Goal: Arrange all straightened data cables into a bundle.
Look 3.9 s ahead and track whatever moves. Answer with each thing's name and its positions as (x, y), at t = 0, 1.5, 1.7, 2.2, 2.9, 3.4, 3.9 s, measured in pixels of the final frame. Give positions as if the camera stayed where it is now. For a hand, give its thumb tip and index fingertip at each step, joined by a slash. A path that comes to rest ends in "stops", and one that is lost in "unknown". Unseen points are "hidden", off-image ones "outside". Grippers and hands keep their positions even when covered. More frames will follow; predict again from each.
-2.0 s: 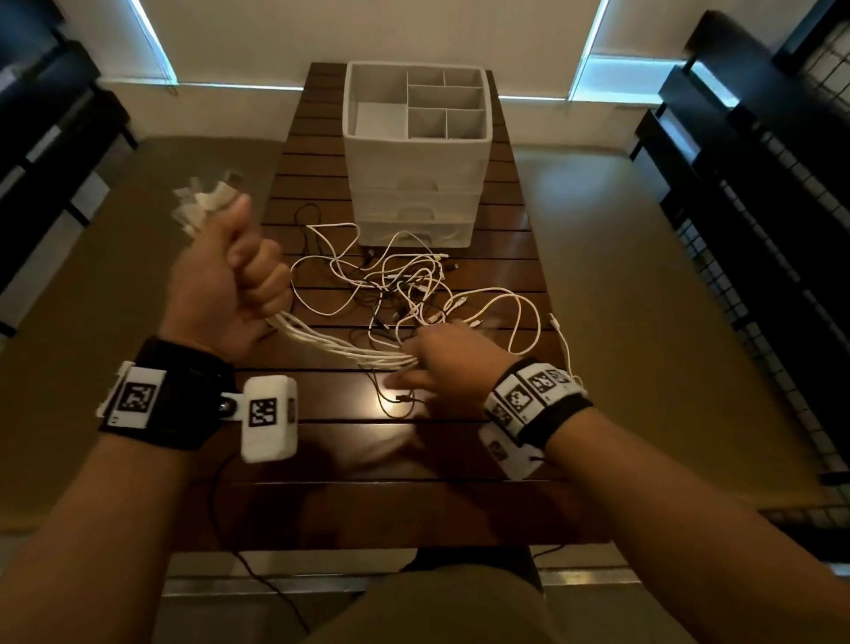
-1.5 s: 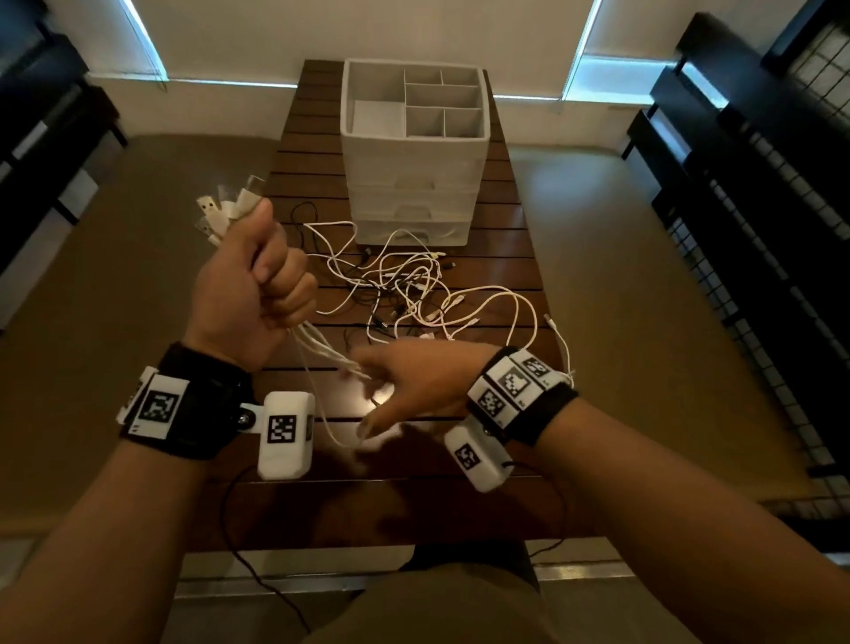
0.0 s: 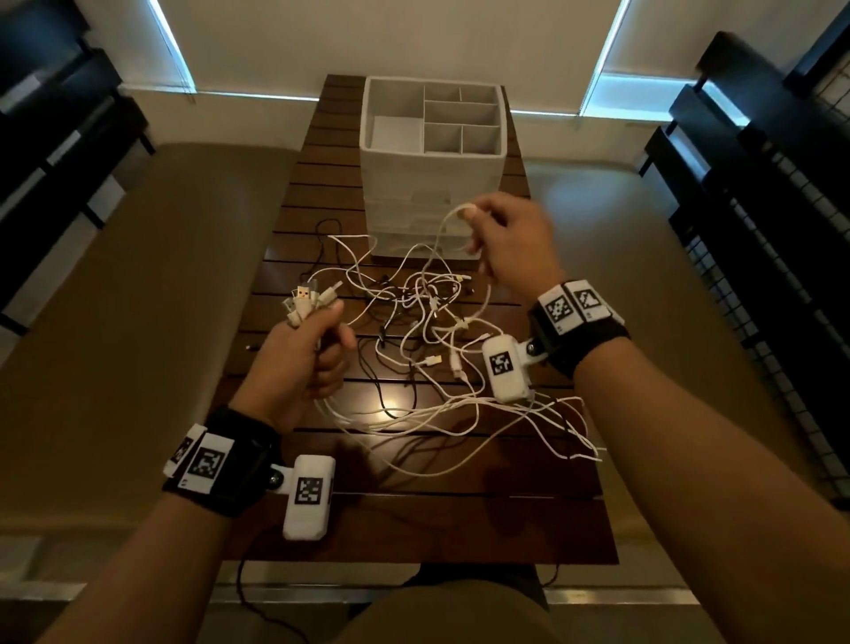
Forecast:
bundle of white data cables: (392, 421) (371, 357) (374, 395) (364, 369) (391, 407) (403, 377) (401, 372)
white data cable: (452, 226) (429, 250) (409, 320) (386, 260) (409, 249) (392, 305) (384, 318)
left hand: (338, 303)/(349, 345) (337, 224)/(375, 248) (375, 273)/(379, 296) (362, 253)/(372, 280) (408, 304)/(417, 337) (391, 258)/(410, 277) (371, 247)/(376, 287)
right hand: (471, 206)/(460, 214) (421, 381)/(444, 400) (423, 335)/(436, 360) (404, 401)/(432, 413) (419, 220)/(399, 235) (398, 286)/(378, 262) (390, 284)/(394, 288)

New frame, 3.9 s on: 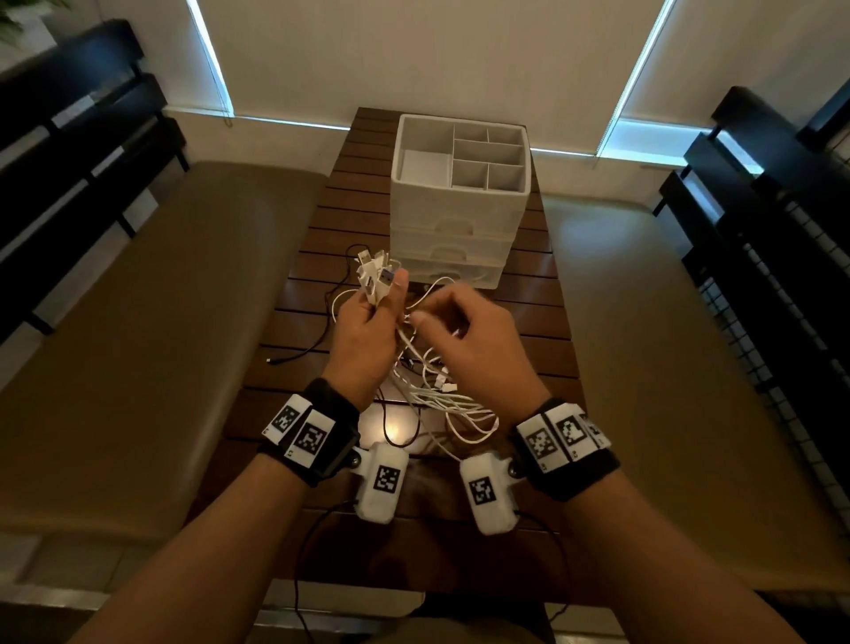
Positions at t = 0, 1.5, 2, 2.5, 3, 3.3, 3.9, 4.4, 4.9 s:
bundle of white data cables: (425, 396) (387, 359) (411, 377) (400, 427) (450, 361) (439, 361) (428, 350) (436, 409) (392, 469)
left hand: (404, 275)/(406, 313) (287, 253)/(269, 298) (305, 277)/(281, 314) (393, 309)/(397, 333) (474, 383)/(467, 374) (432, 360)/(432, 374) (433, 362)/(417, 377) (440, 426)/(431, 437) (395, 364)/(397, 387)
right hand: (420, 311)/(423, 315) (493, 365)/(501, 377) (534, 381)/(561, 384) (487, 361)/(496, 372) (465, 350)/(472, 347) (445, 367)/(451, 351) (548, 340)/(576, 355) (538, 442)/(549, 399) (470, 430)/(479, 428)

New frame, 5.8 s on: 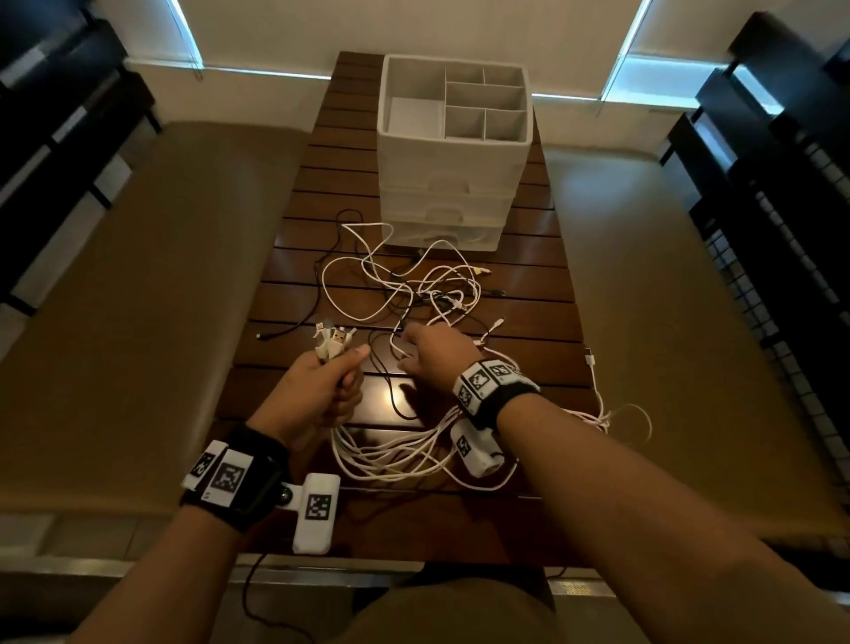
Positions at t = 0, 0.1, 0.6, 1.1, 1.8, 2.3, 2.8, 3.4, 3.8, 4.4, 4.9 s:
bundle of white data cables: (388, 457) (388, 453) (393, 427) (408, 412) (432, 372) (421, 387) (420, 362) (413, 284) (425, 282) (447, 302) (394, 265)
white data cable: (418, 299) (418, 311) (424, 221) (439, 213) (401, 179) (429, 273) (412, 231) (410, 221) (427, 239) hidden hidden
left hand: (365, 349)/(345, 381) (366, 347)/(347, 378) (365, 312)/(361, 346) (382, 295)/(380, 332) (390, 259)/(388, 300) (389, 283)/(384, 320) (383, 258)/(386, 292) (410, 172)/(418, 198) (434, 169)/(424, 204) (433, 211)/(442, 232) (378, 167)/(351, 204)
right hand: (402, 362)/(407, 343) (412, 356)/(415, 352) (444, 204)/(438, 216) (447, 169)/(453, 192) (455, 26)/(452, 13) (441, 243)/(443, 254) (412, 215)/(415, 221) (426, 258)/(424, 257) (448, 287)/(442, 287) (417, 145)/(397, 118) (404, 288)/(424, 295)

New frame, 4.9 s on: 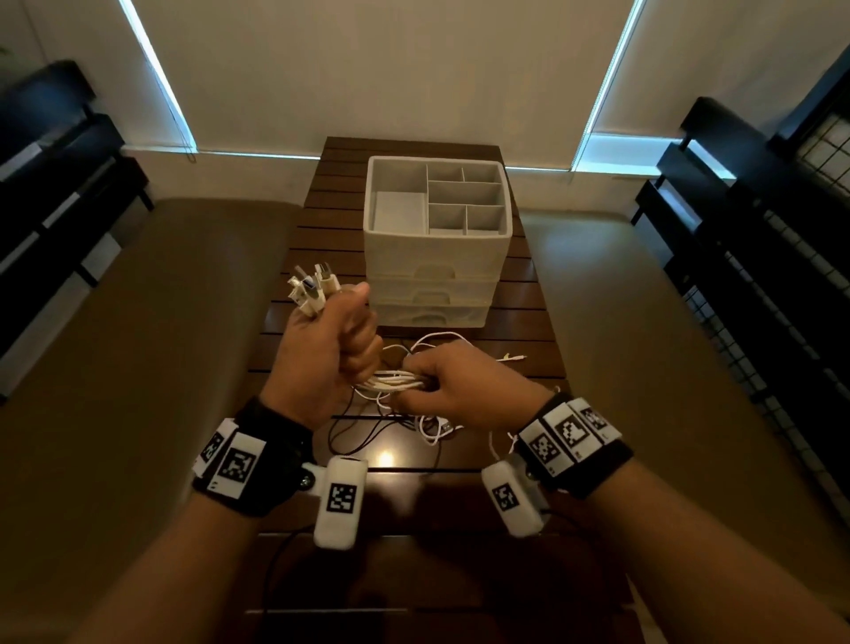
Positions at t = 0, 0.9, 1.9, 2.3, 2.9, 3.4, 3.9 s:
bundle of white data cables: (382, 381) (408, 352) (367, 289) (373, 324) (369, 308) (360, 287) (368, 277)
left hand: (364, 288)/(337, 330) (443, 358)/(437, 360) (345, 309)/(343, 345) (367, 338)/(358, 375) (361, 337)/(353, 374) (365, 341)/(357, 382) (360, 337)/(355, 370)
right hand: (393, 400)/(415, 405) (418, 340)/(429, 334) (523, 260)/(537, 280) (527, 366)/(539, 385) (418, 361)/(409, 383) (460, 243)/(456, 298) (470, 190)/(461, 228)

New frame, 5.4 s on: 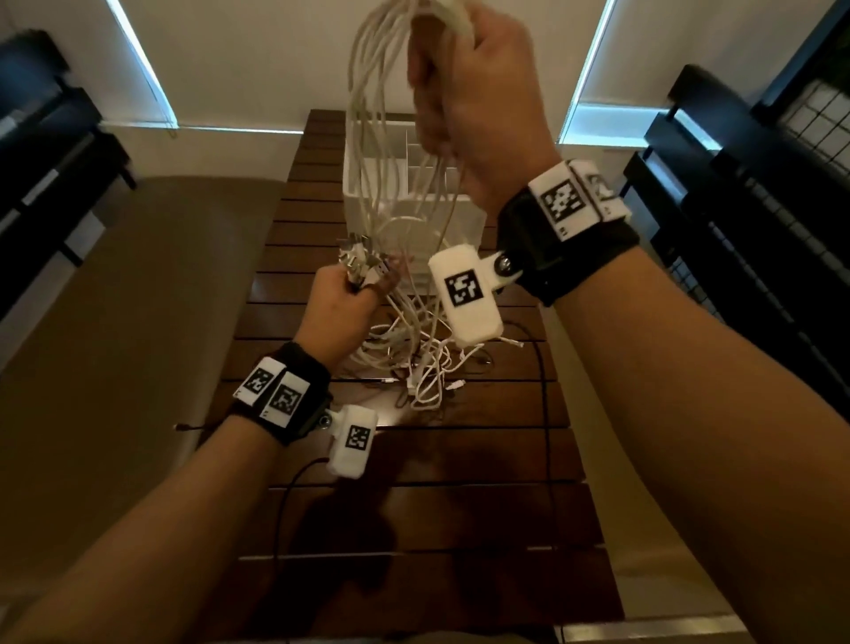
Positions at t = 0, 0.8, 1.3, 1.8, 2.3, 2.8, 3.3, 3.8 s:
bundle of white data cables: (369, 159) (301, 227) (331, 295) (333, 282) (299, 234) (304, 206) (315, 271) (330, 335)
left hand: (395, 264)/(403, 273) (239, 244)/(243, 272) (332, 250)/(315, 231) (353, 233)/(351, 250) (271, 162)/(277, 208) (203, 97)/(216, 165) (291, 191)/(290, 234) (354, 250)/(355, 266)
right hand: (434, 33)/(425, 84) (452, 250)/(463, 281) (408, 260)/(422, 277) (384, 240)/(395, 253) (420, 216)/(430, 257) (430, 302)/(444, 322) (407, 186)/(406, 174) (357, 223)/(362, 235)

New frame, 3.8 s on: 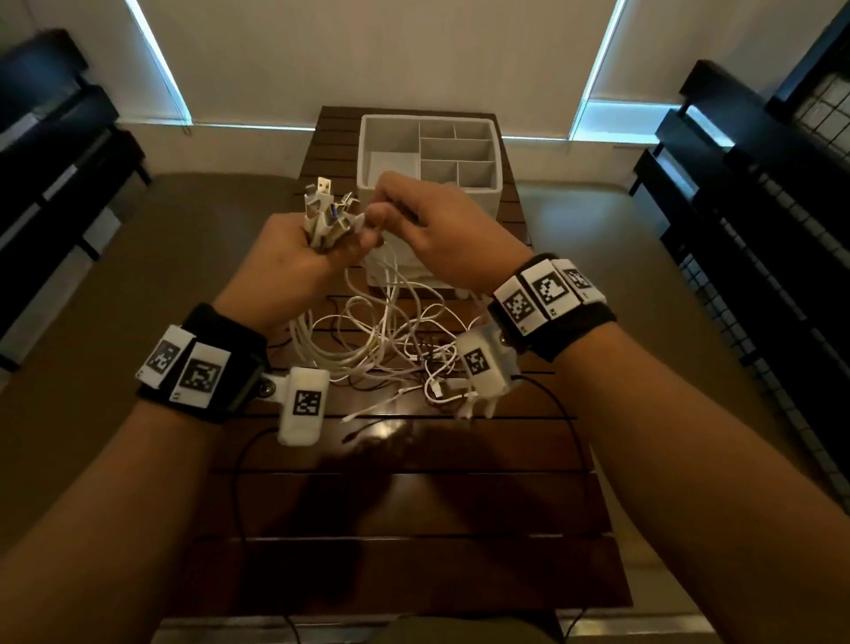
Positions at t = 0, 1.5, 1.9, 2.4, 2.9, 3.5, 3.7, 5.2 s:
bundle of white data cables: (348, 319) (389, 451) (392, 457) (417, 459) (434, 462) (453, 460) (456, 441) (410, 430)
white data cable: hidden (456, 313) (456, 313) (434, 301) (444, 257) (453, 226) (430, 187) (379, 314)
left hand: (373, 236)/(373, 252) (311, 315)/(293, 362) (322, 324)/(306, 371) (336, 338)/(322, 382) (363, 342)/(354, 383) (378, 338)/(375, 377) (368, 311)/(394, 343) (400, 306)/(400, 335)
right hand: (376, 210)/(380, 222) (433, 349)/(442, 363) (403, 349)/(406, 355) (450, 296)/(449, 299) (482, 190)/(473, 208) (478, 124)/(467, 145) (482, 139)/(465, 154) (392, 305)/(377, 265)

